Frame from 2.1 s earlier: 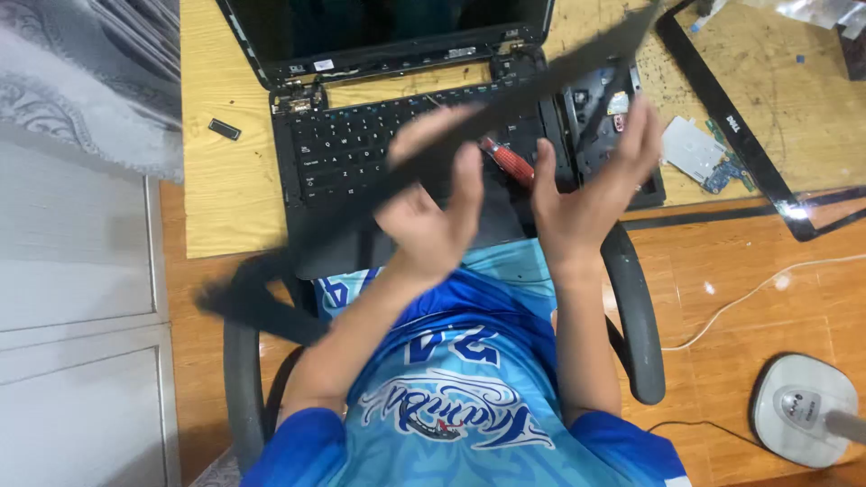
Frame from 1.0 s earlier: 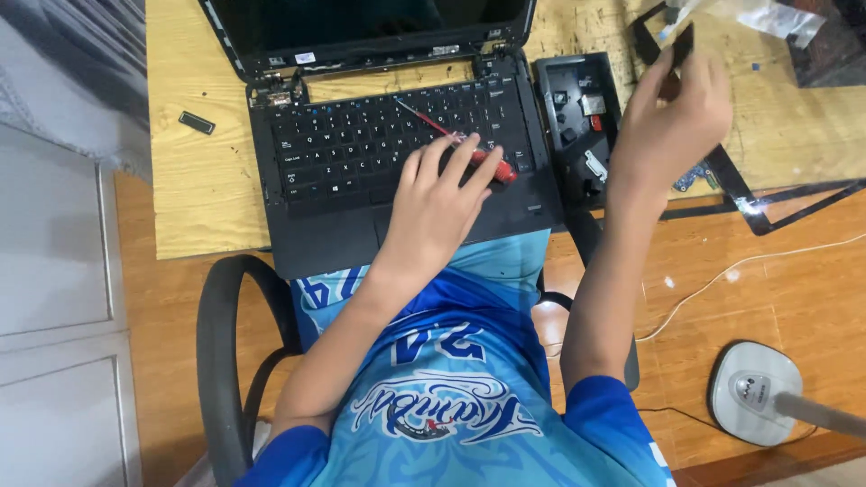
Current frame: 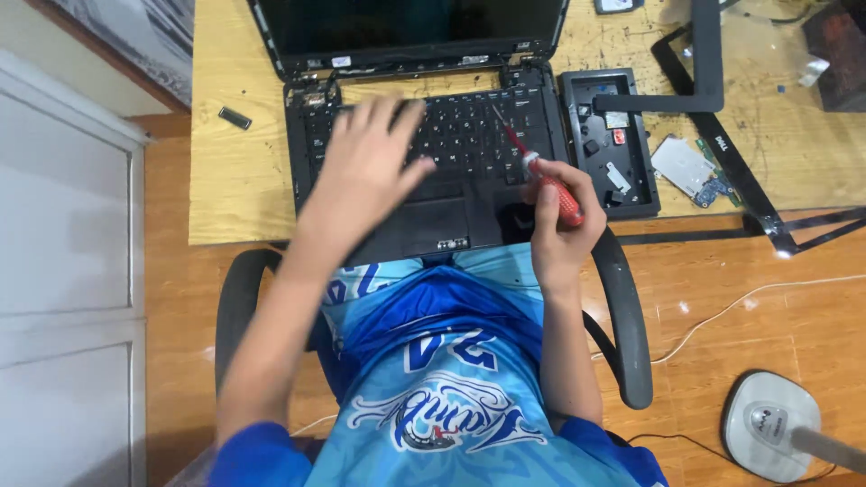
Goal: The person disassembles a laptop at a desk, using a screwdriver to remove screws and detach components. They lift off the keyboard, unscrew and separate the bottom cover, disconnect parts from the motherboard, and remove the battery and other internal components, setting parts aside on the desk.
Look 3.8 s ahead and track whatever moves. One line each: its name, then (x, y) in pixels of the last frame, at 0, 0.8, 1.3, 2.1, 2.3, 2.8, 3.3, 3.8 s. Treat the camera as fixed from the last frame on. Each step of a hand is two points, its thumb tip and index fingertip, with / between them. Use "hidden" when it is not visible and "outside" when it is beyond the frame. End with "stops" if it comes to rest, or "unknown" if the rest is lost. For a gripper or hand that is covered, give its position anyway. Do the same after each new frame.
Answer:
red-handled screwdriver: (539, 170) (508, 183) (498, 157) (504, 146) (506, 144) (510, 138) (507, 150) (485, 199)
black laptop keyboard: (428, 139) (410, 123) (356, 79) (389, 123) (489, 129) (690, 65) (645, 51) (645, 51)
left hand: (429, 164)/(416, 102) (401, 102)/(367, 79) (326, 53)/(316, 39) (372, 163)/(364, 134) (444, 187)/(440, 148) (471, 232)/(470, 199) (453, 263)/(423, 192) (453, 261)/(421, 174)
right hand: (543, 183)/(541, 161) (512, 182)/(511, 175) (505, 174)/(504, 159) (510, 203)/(509, 155) (590, 208)/(582, 194) (798, 99)/(791, 87) (516, 168)/(530, 154) (502, 212)/(508, 194)

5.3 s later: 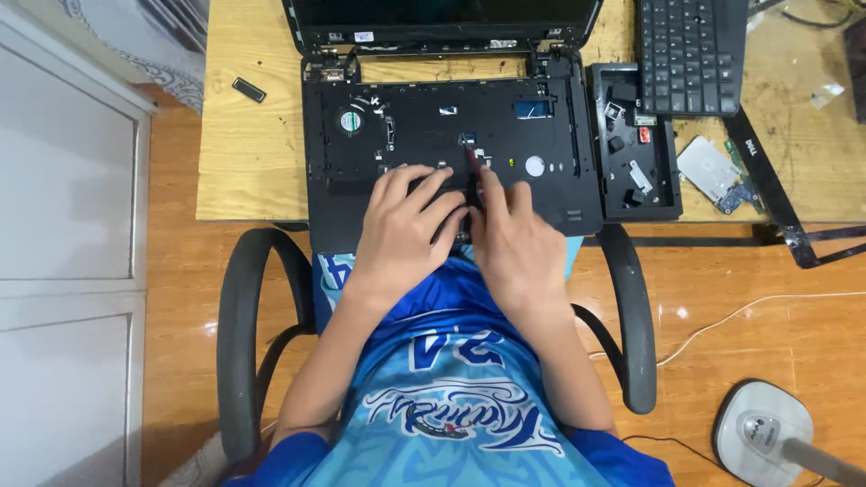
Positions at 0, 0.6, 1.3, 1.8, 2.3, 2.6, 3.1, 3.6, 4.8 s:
red-handled screwdriver: (478, 176) (487, 187) (493, 194) (558, 248) (595, 260) (609, 304) (771, 242) (593, 220) (459, 177)
black palm rest cover: (449, 149) (449, 149) (451, 140) (411, 100) (524, 114) (648, 119) (708, 107) (697, 40) (697, 40)
left hand: (460, 214)/(456, 196) (462, 255)/(459, 193) (366, 167)/(281, 116) (280, 173)/(259, 151) (399, 208)/(373, 162) (565, 221)/(541, 161) (609, 231)/(593, 165) (466, 220)/(462, 185) (400, 189)/(404, 177)
right hand: (477, 213)/(488, 174) (485, 200)/(495, 180) (487, 208)/(498, 185) (532, 243)/(559, 226) (554, 236)/(592, 213) (621, 303)/(620, 261) (818, 216)/(776, 215) (626, 184)/(603, 189) (450, 186)/(448, 162)

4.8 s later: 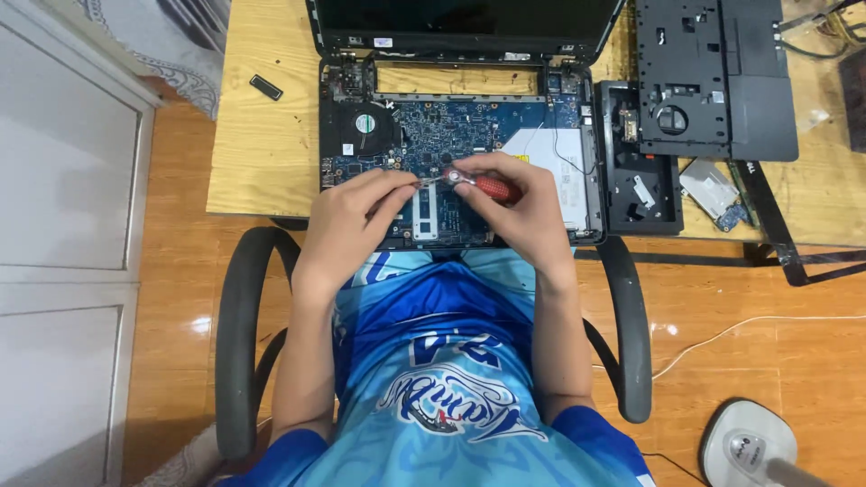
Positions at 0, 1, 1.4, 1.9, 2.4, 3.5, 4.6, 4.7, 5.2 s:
red-handled screwdriver: (467, 181) (461, 169) (444, 150) (448, 157) (445, 148) (421, 87) (370, 72) (381, 78) (398, 62)
left hand: (409, 190)/(414, 178) (418, 210)/(422, 190) (423, 180)/(423, 164) (399, 184)/(408, 162) (373, 185)/(380, 169) (369, 89)/(366, 89) (386, 122)/(388, 105) (388, 123)/(389, 111) (392, 123)/(387, 92)
right hand: (457, 190)/(457, 166) (460, 175)/(483, 130) (437, 153)/(471, 85) (439, 164)/(473, 108) (435, 157)/(476, 106) (416, 103)/(426, 48) (371, 83)/(353, 50) (372, 84)/(357, 52) (370, 62)/(376, 40)

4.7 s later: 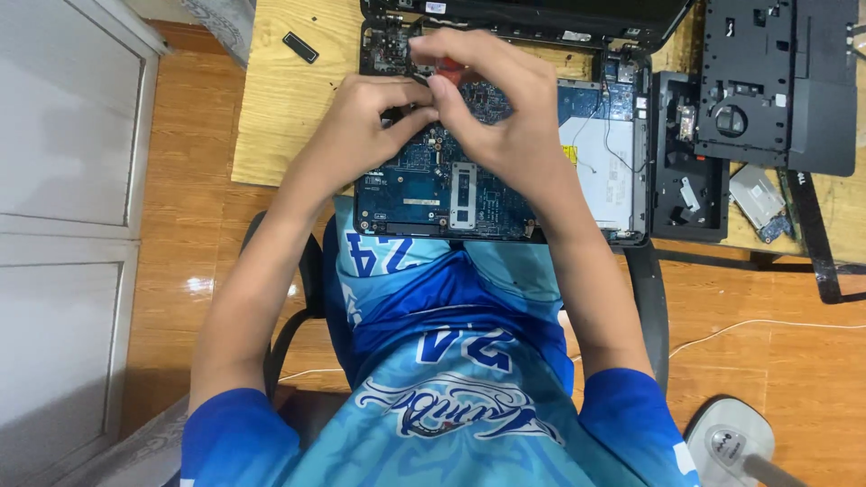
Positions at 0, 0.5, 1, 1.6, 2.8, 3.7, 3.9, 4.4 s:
red-handled screwdriver: (444, 72) (468, 58) (471, 36) (461, 37) (451, 29) (449, 34) (446, 34) (449, 48)
left hand: (435, 115)/(437, 100) (440, 116)/(439, 81) (417, 115)/(428, 107) (402, 110)/(422, 107) (415, 106)/(426, 97) (435, 111)/(439, 78) (431, 112)/(428, 85) (431, 113)/(430, 86)
right hand: (432, 76)/(423, 40) (436, 53)/(448, 29) (450, 23)/outside (462, 27)/outside (432, 36)/outside (425, 39)/outside (424, 41)/outside (417, 51)/outside

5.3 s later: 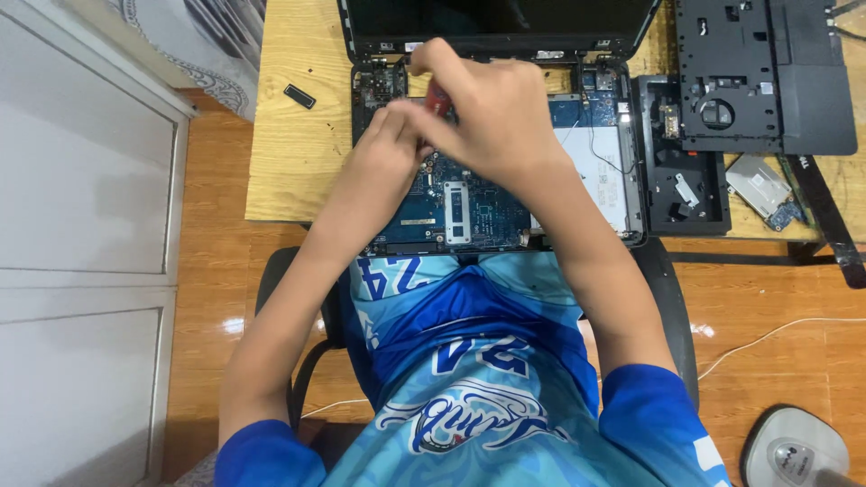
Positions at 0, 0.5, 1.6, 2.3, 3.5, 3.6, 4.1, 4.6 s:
red-handled screwdriver: (436, 100) (426, 89) (798, 197) (441, 93) (455, 110) (457, 112) (478, 98) (470, 99)
left hand: (423, 148)/(421, 123) (426, 151)/(420, 126) (623, 196)/(655, 169) (395, 176)/(395, 161) (398, 159)/(393, 149) (405, 154)/(406, 141) (406, 158)/(416, 147) (404, 157)/(424, 132)
right hand: (410, 99)/(418, 63) (410, 93)/(418, 57) outside/(853, 222) (434, 79)/(442, 73) (456, 90)/(465, 81) (460, 86)/(469, 79) (498, 61)/(502, 51) (480, 68)/(490, 67)

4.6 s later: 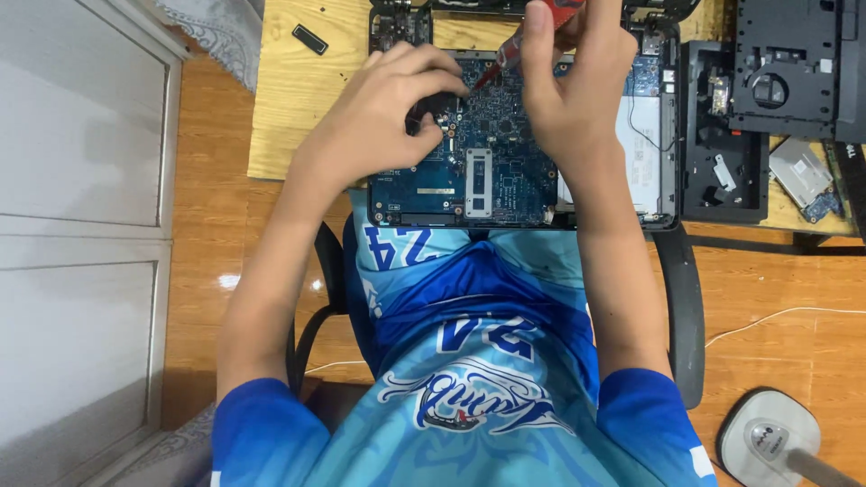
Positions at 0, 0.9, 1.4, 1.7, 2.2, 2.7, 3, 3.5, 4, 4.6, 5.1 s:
red-handled screwdriver: (514, 46) (518, 53) (520, 59) (522, 53) (581, 75) outside outside (707, 58) (713, 38) (696, 37) (698, 30)
black cooling fan: (428, 108) (435, 83) (416, 97) (417, 91) (431, 80) (589, 166) (785, 117) (836, 87) stops
left hand: (429, 110)/(454, 82) (444, 60)/(440, 48) (410, 97)/(416, 68) (390, 94)/(423, 32) (435, 50)/(433, 44) (626, 112)/(617, 97) (811, 111)/(814, 49) (546, 154)/(557, 111) (626, 85)/(626, 73) (615, 74)/(630, 56) (617, 75)/(634, 56)
right hand: (531, 8)/(543, 8) (543, 13)/(547, 14) (544, 19)/(548, 1) (551, 14)/(557, 15) (605, 60)/(623, 42) outside outside (746, 43)/(754, 36) outside/(739, 23) outside/(735, 30) outside/(721, 24)

